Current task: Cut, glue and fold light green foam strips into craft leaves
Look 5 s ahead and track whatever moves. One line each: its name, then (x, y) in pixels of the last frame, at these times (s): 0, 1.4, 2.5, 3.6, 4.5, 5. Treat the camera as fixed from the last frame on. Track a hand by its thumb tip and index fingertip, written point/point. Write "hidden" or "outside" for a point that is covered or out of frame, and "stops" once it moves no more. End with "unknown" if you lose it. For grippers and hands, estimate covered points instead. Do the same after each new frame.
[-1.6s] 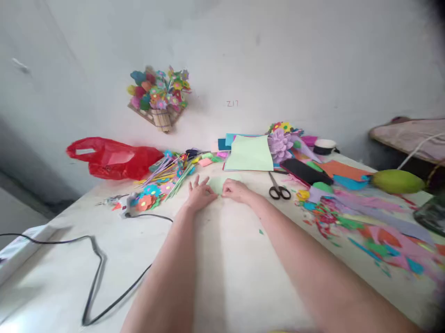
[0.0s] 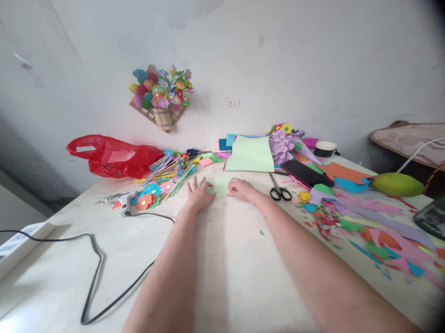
left hand: (215, 194)/(212, 188) (221, 193)/(218, 183) (221, 193)/(215, 183) (211, 191)/(204, 182) (213, 192)/(212, 192) (214, 196)/(213, 195)
right hand: (228, 194)/(231, 194) (224, 194)/(227, 194) (232, 192)/(237, 190) (223, 195)/(222, 196) (221, 194)/(224, 199) (222, 195)/(223, 199)

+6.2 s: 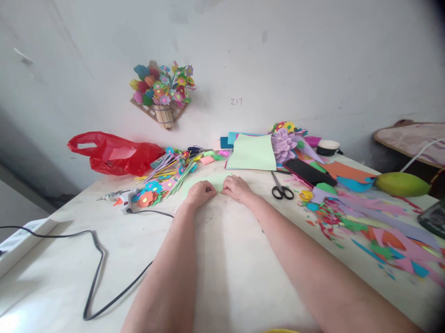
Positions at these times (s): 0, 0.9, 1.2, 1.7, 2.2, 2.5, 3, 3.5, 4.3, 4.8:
left hand: (215, 193)/(214, 193) (217, 192)/(215, 194) (217, 192)/(216, 191) (217, 191)/(214, 178) (219, 193)/(215, 178) (219, 193)/(214, 178) (219, 193)/(214, 178) (218, 191)/(213, 179) (217, 191)/(212, 179) (212, 192)/(209, 180)
right hand: (222, 192)/(225, 192) (231, 190)/(236, 191) (232, 190)/(239, 191) (234, 190)/(241, 190) (234, 190)/(240, 186) (234, 189)/(236, 182) (226, 195)/(225, 196) (227, 193)/(228, 196) (232, 187)/(232, 177) (233, 181)/(228, 175)

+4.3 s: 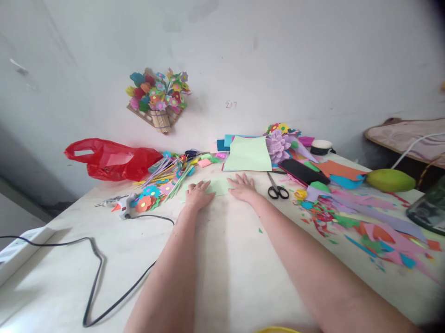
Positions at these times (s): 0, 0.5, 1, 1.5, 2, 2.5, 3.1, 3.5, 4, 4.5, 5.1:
folded light green sheet: (214, 188) (211, 188) (205, 189) stops
left hand: (214, 193)/(209, 182) (210, 194)/(206, 183) (202, 195)/(203, 185) (190, 197)/(188, 199) (191, 201)/(188, 201) (189, 200)/(185, 201) (187, 200)/(185, 201) (187, 199)/(185, 201) (187, 199)/(184, 200) (187, 199)/(183, 202) (183, 194)/(177, 187)
right hand: (229, 189)/(229, 179) (230, 183)/(225, 177) (211, 190)/(206, 188) (205, 197)/(204, 197) (203, 197)/(206, 198) (203, 196)/(207, 198) (202, 196)/(206, 198) (198, 195)/(206, 197) (198, 194)/(206, 194) stops

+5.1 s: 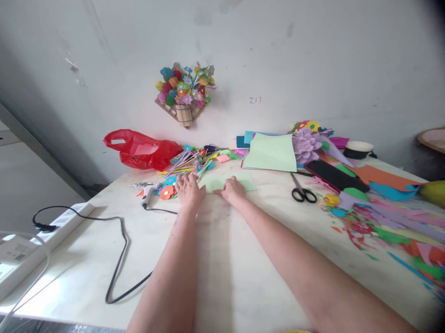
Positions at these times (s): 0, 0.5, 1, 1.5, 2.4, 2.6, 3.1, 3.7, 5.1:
left hand: (203, 186)/(197, 179) (212, 191)/(207, 180) (212, 190)/(205, 182) (211, 190)/(206, 181) (202, 191)/(198, 193) (202, 191)/(198, 193) (203, 191)/(196, 190) (206, 189)/(195, 179) (204, 187)/(201, 173)
right hand: (214, 189)/(224, 187) (216, 188)/(223, 187) (218, 189)/(223, 187) (217, 189)/(223, 186) (218, 189)/(223, 187) (215, 188)/(223, 187) (212, 189)/(224, 184) (213, 189)/(224, 183) (251, 187)/(256, 188)

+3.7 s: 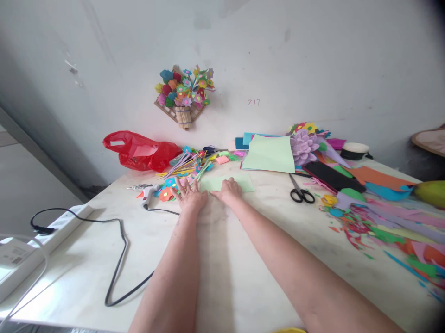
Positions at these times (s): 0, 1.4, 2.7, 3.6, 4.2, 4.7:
left hand: (205, 191)/(195, 181) (204, 189)/(200, 175) (243, 203)/(239, 187) (218, 189)/(211, 182) (200, 190)/(192, 184) (204, 189)/(195, 193)
right hand: (212, 190)/(223, 185) (250, 188)/(255, 189) (238, 190)/(234, 182) unknown

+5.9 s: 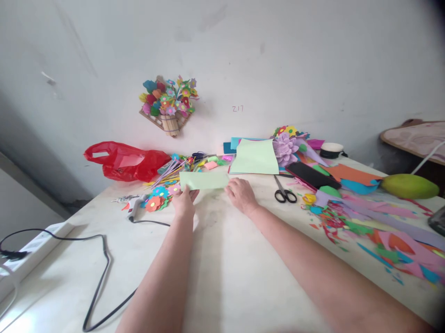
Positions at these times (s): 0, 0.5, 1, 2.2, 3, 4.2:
folded light green sheet: (205, 180) (221, 174) (216, 175) (212, 182) (229, 199) (222, 200)
left hand: (188, 186)/(187, 184) (201, 182)/(200, 180) (194, 184)/(193, 182) (206, 183)/(204, 186) (218, 195)/(213, 187) (209, 197)/(207, 190)
right hand: (225, 190)/(225, 188) (223, 179)/(220, 186) (231, 181)/(231, 183) (232, 177)/(228, 179) (234, 185)/(233, 177) (216, 203)/(216, 193)

